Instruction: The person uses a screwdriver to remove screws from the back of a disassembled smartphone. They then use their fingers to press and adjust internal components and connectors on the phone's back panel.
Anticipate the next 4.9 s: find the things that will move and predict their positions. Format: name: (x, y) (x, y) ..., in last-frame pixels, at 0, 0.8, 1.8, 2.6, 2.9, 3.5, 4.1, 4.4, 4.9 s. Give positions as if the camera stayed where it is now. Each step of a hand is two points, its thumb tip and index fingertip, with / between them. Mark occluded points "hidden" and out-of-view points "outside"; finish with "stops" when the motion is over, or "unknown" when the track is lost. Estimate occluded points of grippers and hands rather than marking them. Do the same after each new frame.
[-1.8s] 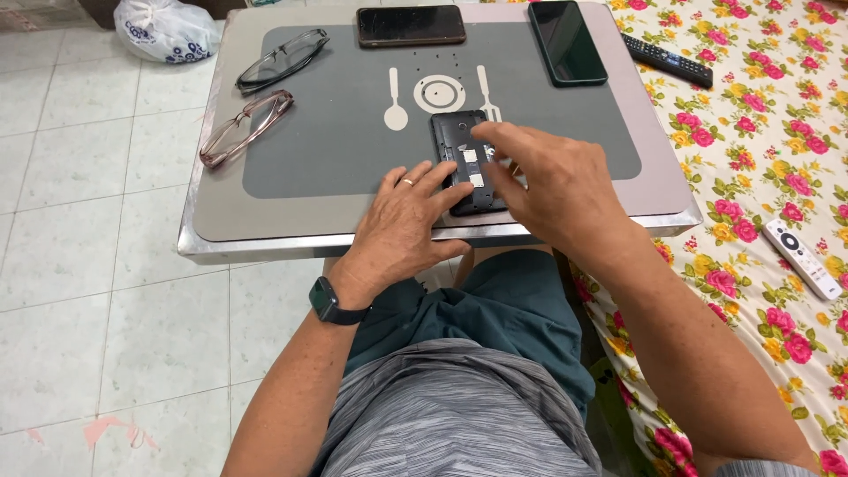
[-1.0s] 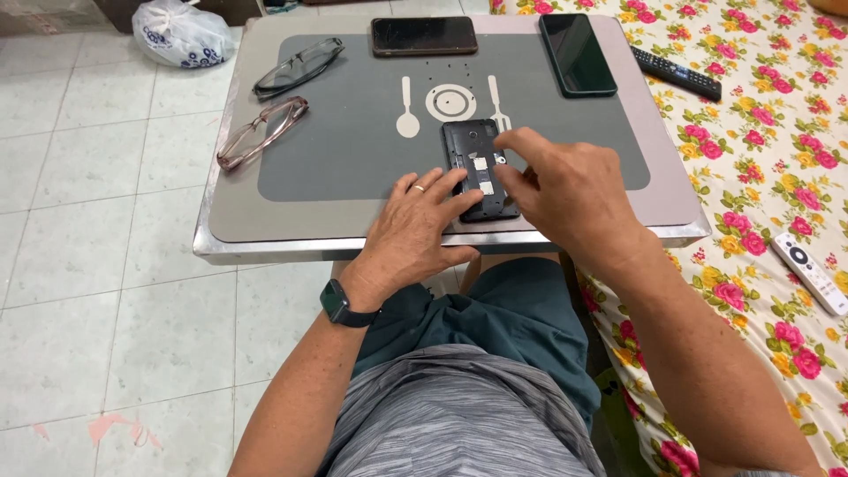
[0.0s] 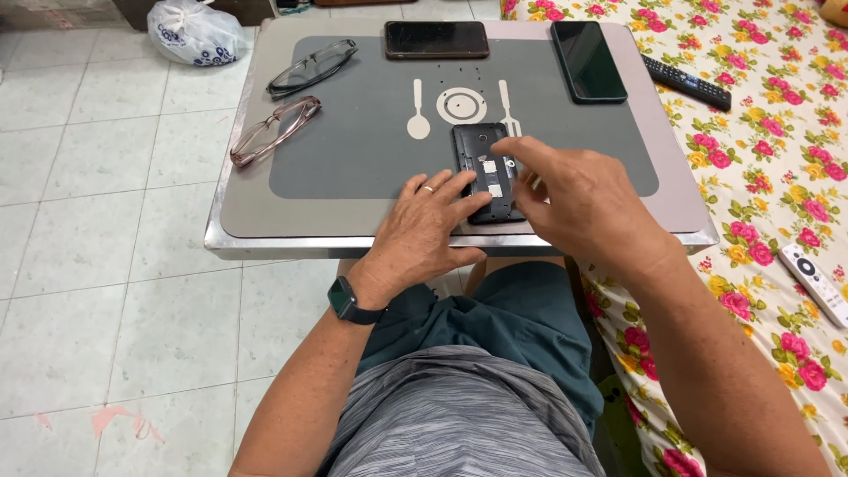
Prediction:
brass precision screwdriver: (533, 183) (535, 186) (538, 173) (518, 194) (517, 198) (531, 178) (525, 181) (531, 182) (535, 179)
right hand: (520, 184)/(492, 148) (525, 186)/(497, 156) (523, 163)/(516, 154) (512, 164)/(511, 152) (515, 166)/(506, 145) (515, 179)/(497, 148) (513, 183)/(493, 151) (529, 187)/(496, 154) (514, 170)/(509, 151)

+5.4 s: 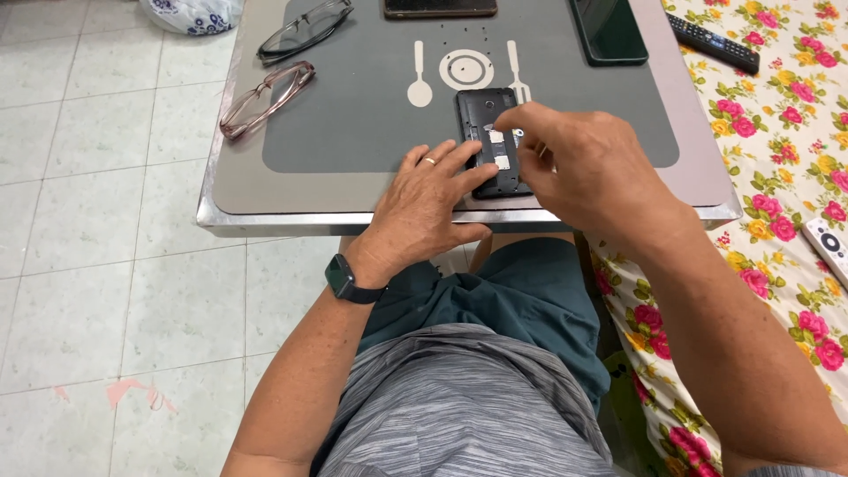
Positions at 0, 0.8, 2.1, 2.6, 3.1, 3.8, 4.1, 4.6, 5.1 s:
brass precision screwdriver: (539, 151) (545, 147) (538, 144) (537, 145) (527, 171) (544, 148) (546, 143) (549, 143) (555, 148)
right hand: (529, 152)/(502, 127) (512, 147)/(516, 110) (532, 137)/(512, 113) (528, 144)/(505, 110) (524, 131)/(519, 119) (514, 137)/(515, 112) (538, 147)/(510, 105) (526, 142)/(510, 115) (550, 158)/(523, 112)

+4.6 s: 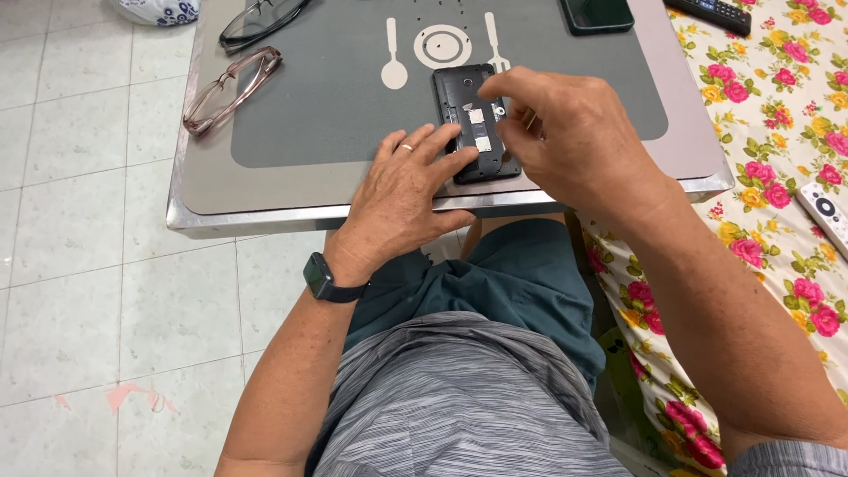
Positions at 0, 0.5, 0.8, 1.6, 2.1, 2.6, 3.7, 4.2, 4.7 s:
brass precision screwdriver: (527, 121) (535, 125) (536, 125) (558, 77) (514, 8) (509, 13) hidden hidden (574, 309)
left hand: (469, 220)/(473, 152) (468, 223)/(476, 157) (473, 223)/(482, 153) (462, 180)/(466, 108) (442, 41)/(446, 23) (455, 48)/(461, 46) (409, 144)/(414, 114) (431, 157)/(424, 132) (542, 342)/(544, 310)
right hand: (504, 121)/(484, 93) (530, 136)/(499, 88) (529, 127)/(500, 85) (553, 65)/(550, 8) outside outside (619, 8)/outside unknown

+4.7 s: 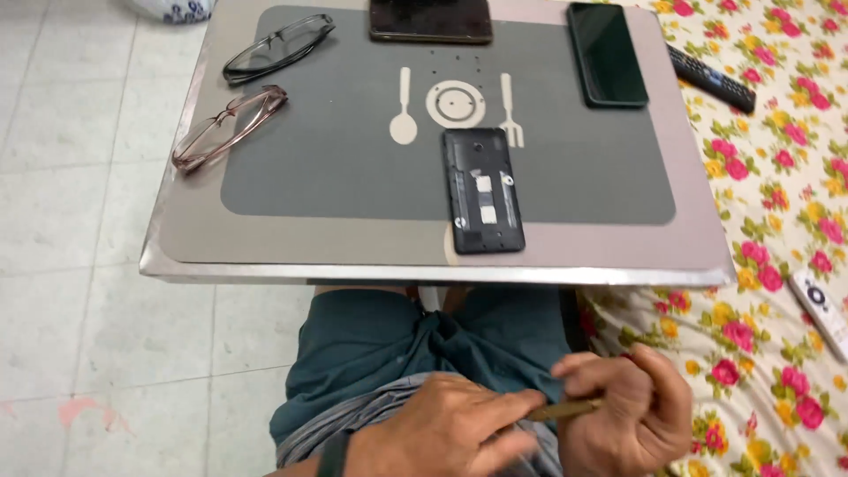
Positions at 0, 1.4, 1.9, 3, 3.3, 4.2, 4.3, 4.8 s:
brass precision screwdriver: (567, 409) (539, 18) (555, 83) (451, 109) outside outside outside outside
left hand: (530, 442)/(534, 401) (502, 69)/(492, 62) (478, 180)/(476, 162) (444, 133)/(451, 67) (401, 13)/outside outside outside outside
right hand: (637, 376)/(641, 353) outside/(560, 16) (541, 41)/(522, 42) (566, 30)/(554, 32) (542, 39)/(534, 37) (524, 45)/(516, 45) stops

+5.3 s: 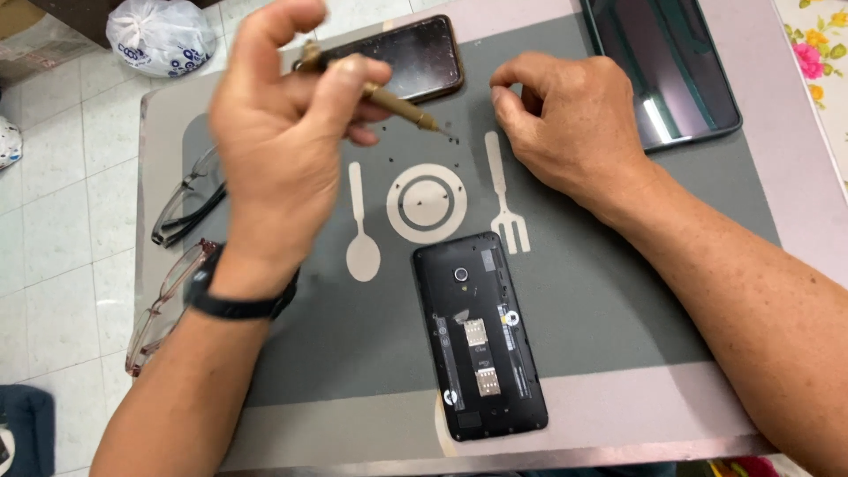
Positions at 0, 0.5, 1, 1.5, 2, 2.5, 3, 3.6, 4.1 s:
brass precision screwdriver: (374, 94) (416, 199) (417, 199) (419, 197) (424, 198) (441, 210) (456, 231) (462, 244) (467, 240)
left hand: (359, 64)/(329, 29) (392, 176)/(377, 159) (395, 174)/(382, 161) (401, 172)/(387, 160) (407, 173)/(393, 159) (431, 194)/(415, 165) (451, 223)/(451, 206) (458, 240)/(460, 228) (472, 224)/(473, 212)
right hand: (506, 89)/(498, 87) (512, 96)/(510, 106) (512, 294)/(614, 303) (515, 294)/(618, 301) (514, 296)/(614, 303) stops

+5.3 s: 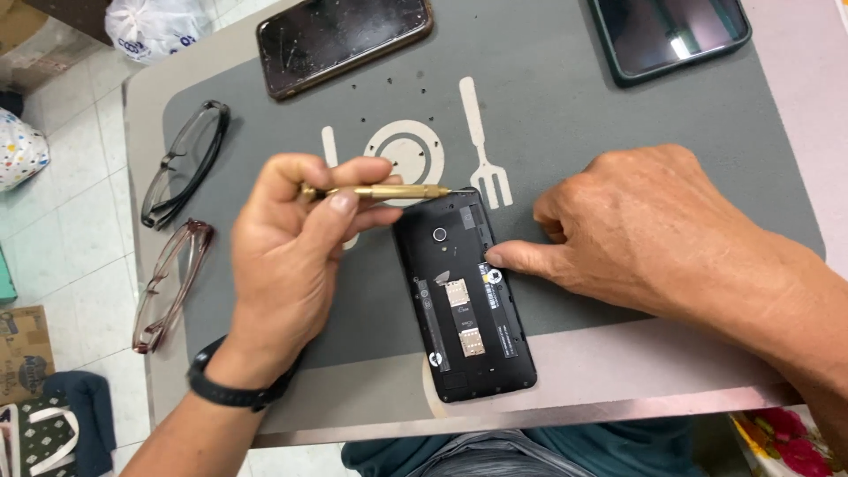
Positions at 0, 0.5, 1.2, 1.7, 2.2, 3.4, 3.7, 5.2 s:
brass precision screwdriver: (380, 192) (384, 185) (387, 182) (384, 182) (383, 182) (346, 177) (324, 177) (388, 177)
left hand: (346, 195)/(330, 187) (352, 179)/(335, 171) (355, 177)/(339, 168) (353, 177)/(337, 168) (354, 177)/(337, 172) (312, 175)/(292, 169) (296, 175)/(276, 167) (393, 158)/(374, 144)
right hand: (496, 254)/(604, 258) (497, 252)/(600, 256) (497, 251)/(601, 258) (500, 177)/(593, 225) (477, 180)/(583, 211) (448, 195)/(566, 200) (470, 160)/(539, 206) (472, 228)/(543, 211)

